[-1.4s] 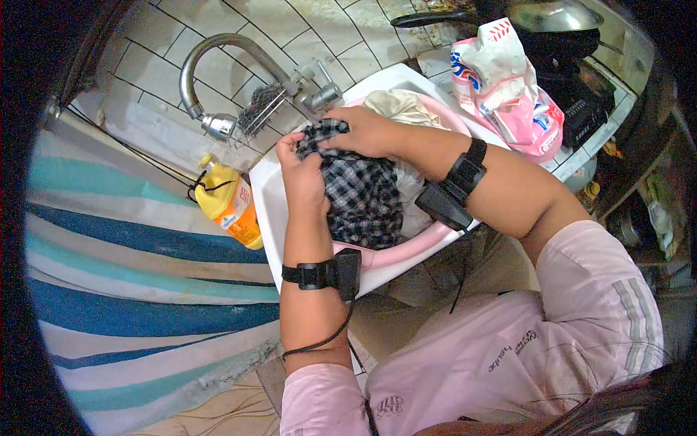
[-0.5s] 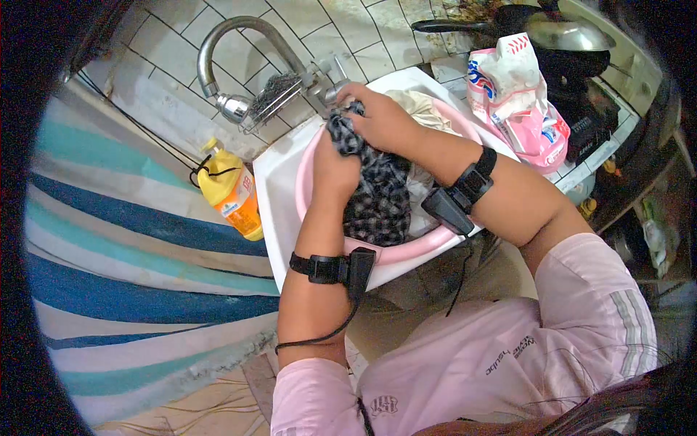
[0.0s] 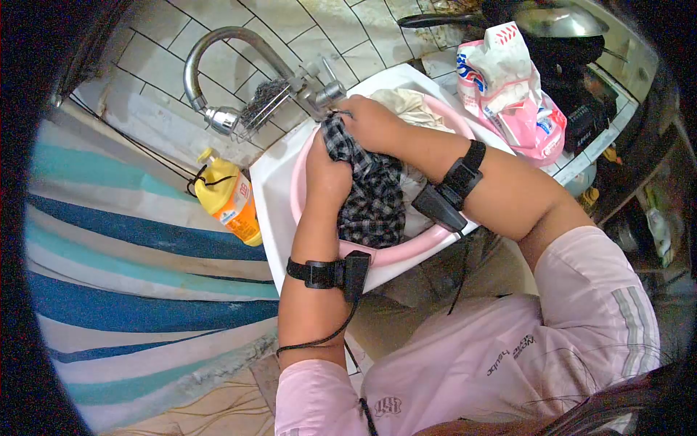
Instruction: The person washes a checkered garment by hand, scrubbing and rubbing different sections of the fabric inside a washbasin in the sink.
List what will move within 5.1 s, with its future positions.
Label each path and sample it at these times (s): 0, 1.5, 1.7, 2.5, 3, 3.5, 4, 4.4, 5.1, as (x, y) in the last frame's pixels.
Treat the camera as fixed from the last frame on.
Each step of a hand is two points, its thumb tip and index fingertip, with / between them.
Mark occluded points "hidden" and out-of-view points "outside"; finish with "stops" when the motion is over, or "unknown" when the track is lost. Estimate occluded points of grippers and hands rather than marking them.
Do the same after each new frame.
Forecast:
black and grey checkered garment: (368, 187) (366, 183) (360, 192) (365, 186) (368, 187) (365, 181) (350, 181) (361, 191) (366, 192)
left hand: (342, 146)/(339, 120) (347, 124)/(337, 120) (307, 128)/(306, 123) (326, 126)/(313, 114) (311, 124)/(331, 125) (323, 124)/(312, 120) (269, 145)/(269, 141) (303, 130)/(294, 127) (306, 124)/(328, 119)
right hand: (336, 117)/(336, 109) (334, 112)/(336, 108) (321, 138)/(321, 128) (326, 116)/(323, 107) (328, 121)/(322, 107) (343, 111)/(333, 103) (330, 146)/(320, 119) (322, 137)/(317, 119) (324, 126)/(329, 118)

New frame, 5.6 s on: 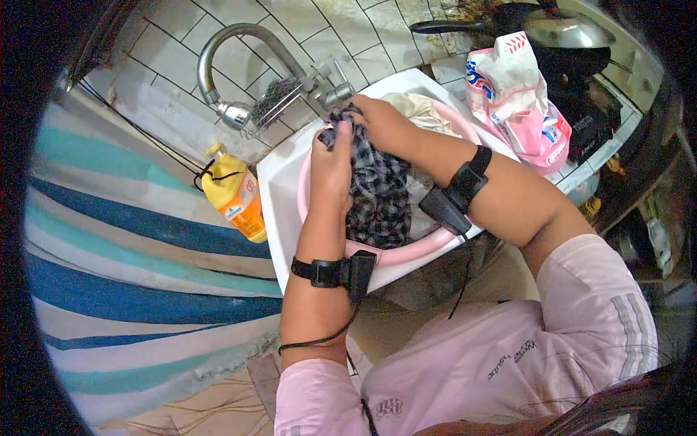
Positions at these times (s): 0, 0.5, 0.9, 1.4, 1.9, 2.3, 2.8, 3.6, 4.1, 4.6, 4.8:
black and grey checkered garment: (377, 185) (364, 185) (374, 190) (375, 187) (363, 191) (369, 196) (373, 202) (374, 185) (365, 180) (373, 200) (378, 194)
left hand: (342, 122)/(351, 124) (304, 138)/(312, 130) (328, 122)/(346, 119) (332, 120)/(347, 118) (327, 149)/(316, 131) (350, 157)/(338, 156) (354, 173)/(356, 171) (384, 167)/(329, 111) (346, 159)/(312, 129) (377, 162)/(362, 129) (374, 159)/(357, 132)
right hand: (347, 114)/(347, 105) (332, 147)/(325, 116) (339, 128)/(339, 114) (338, 111)/(345, 112) (338, 132)/(332, 105) (339, 130)/(337, 118) (340, 136)/(338, 125) (360, 116)/(353, 95) (354, 122)/(343, 104) (329, 155)/(330, 135) (331, 126)/(340, 116)

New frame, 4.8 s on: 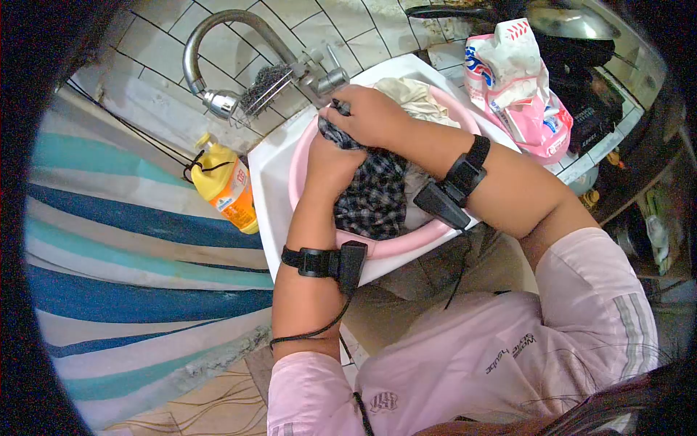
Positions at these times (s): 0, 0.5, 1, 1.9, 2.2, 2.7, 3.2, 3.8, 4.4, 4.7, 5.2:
black and grey checkered garment: (371, 183) (372, 184) (375, 184) (373, 186) (363, 172) (368, 181) (368, 182) (356, 174) (368, 193) (369, 185) (370, 192)
left hand: (368, 146)/(350, 119) (365, 137)/(346, 117) (360, 144)/(351, 129) (366, 139)/(352, 121) (333, 137)/(325, 116) (330, 109)/(323, 101) (324, 107)/(336, 103) (296, 126)/(295, 115) (303, 115)/(322, 110) (310, 115)/(324, 108) (317, 113)/(336, 112)
right hand: (322, 113)/(332, 102) (332, 104)/(341, 103) (330, 106)/(341, 107) (325, 107)/(336, 106) (330, 104)/(337, 95) (336, 113)/(329, 94) (325, 105)/(332, 106) (334, 127)/(318, 95) (313, 146)/(316, 129) (325, 109)/(335, 109) (324, 113)/(333, 114)

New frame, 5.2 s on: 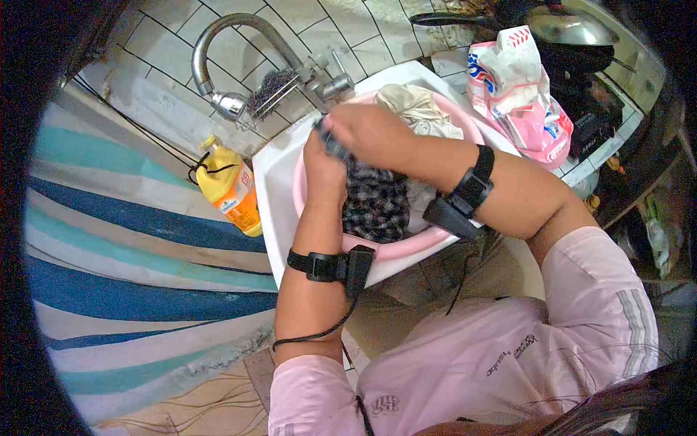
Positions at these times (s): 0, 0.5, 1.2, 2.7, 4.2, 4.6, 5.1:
black and grey checkered garment: (374, 196) (372, 202) (367, 195) (372, 184) (370, 167) (358, 174) (363, 151)
left hand: (323, 118)/(341, 117) (309, 122)/(331, 114) (297, 126)/(311, 125) (313, 113)/(337, 107) (356, 143)/(328, 118) (299, 135)/(292, 118) (297, 131)/(292, 119)
right hand: (330, 118)/(338, 119) (320, 140)/(321, 131) (324, 154)/(316, 127) (331, 111)/(341, 113) (355, 74)/(355, 82) (328, 137)/(324, 102) (369, 58)/(359, 62)

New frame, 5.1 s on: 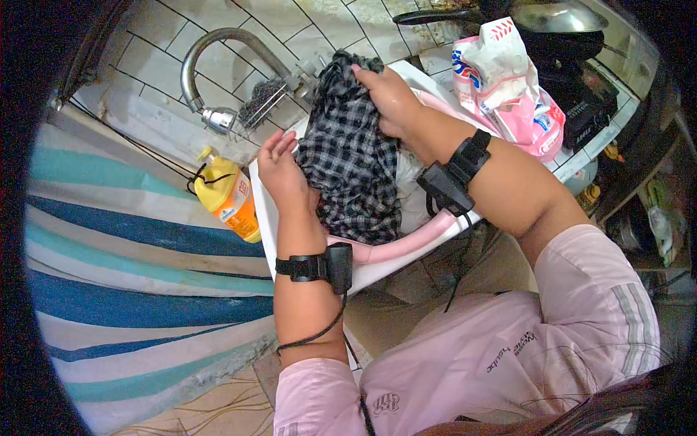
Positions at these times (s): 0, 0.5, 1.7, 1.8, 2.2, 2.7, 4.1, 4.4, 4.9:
black and grey checkered garment: (351, 156) (354, 160) (339, 163) (342, 167) (354, 165) (353, 163) (354, 173) (354, 163) (352, 180)
left hand: (287, 140)/(282, 128) (333, 134)/(296, 110) (257, 143)/(258, 134) (266, 141)/(261, 129) (320, 141)/(290, 115) (329, 139)/(306, 107) (328, 142)/(319, 123) (337, 158)/(326, 143) (305, 129)/(301, 114)
right hand: (351, 63)/(342, 68) (340, 69)/(326, 84) (365, 59)/(363, 63) (344, 75)/(345, 77) (343, 96)/(336, 91) (342, 92)/(327, 77) (341, 116)/(322, 108) (346, 88)/(337, 79) (321, 147)/(313, 119)

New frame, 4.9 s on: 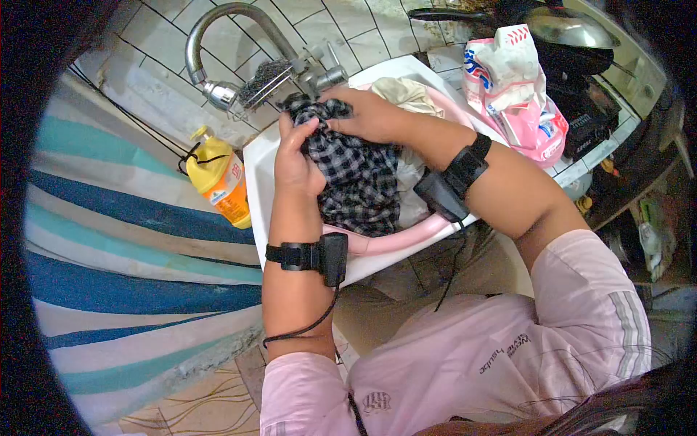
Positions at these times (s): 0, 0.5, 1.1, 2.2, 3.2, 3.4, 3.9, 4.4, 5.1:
black and grey checkered garment: (354, 168) (361, 179) (349, 172) (358, 172) (364, 186) (364, 175) stops
left hand: (311, 111)/(307, 95) (312, 103)/(335, 101) (300, 131)/(289, 115) (320, 127)/(315, 116) (315, 117)/(331, 112) (324, 109)/(334, 105) (318, 107)/(331, 102) (320, 103)/(331, 98) (313, 104)/(329, 101)
right hand: (325, 132)/(318, 103) (315, 110)/(326, 96) (323, 90)/(315, 87) (327, 116)/(331, 106) (313, 121)/(322, 117) (329, 101)/(334, 99) (325, 105)/(330, 101) (330, 89)/(339, 89) (322, 103)/(330, 102)

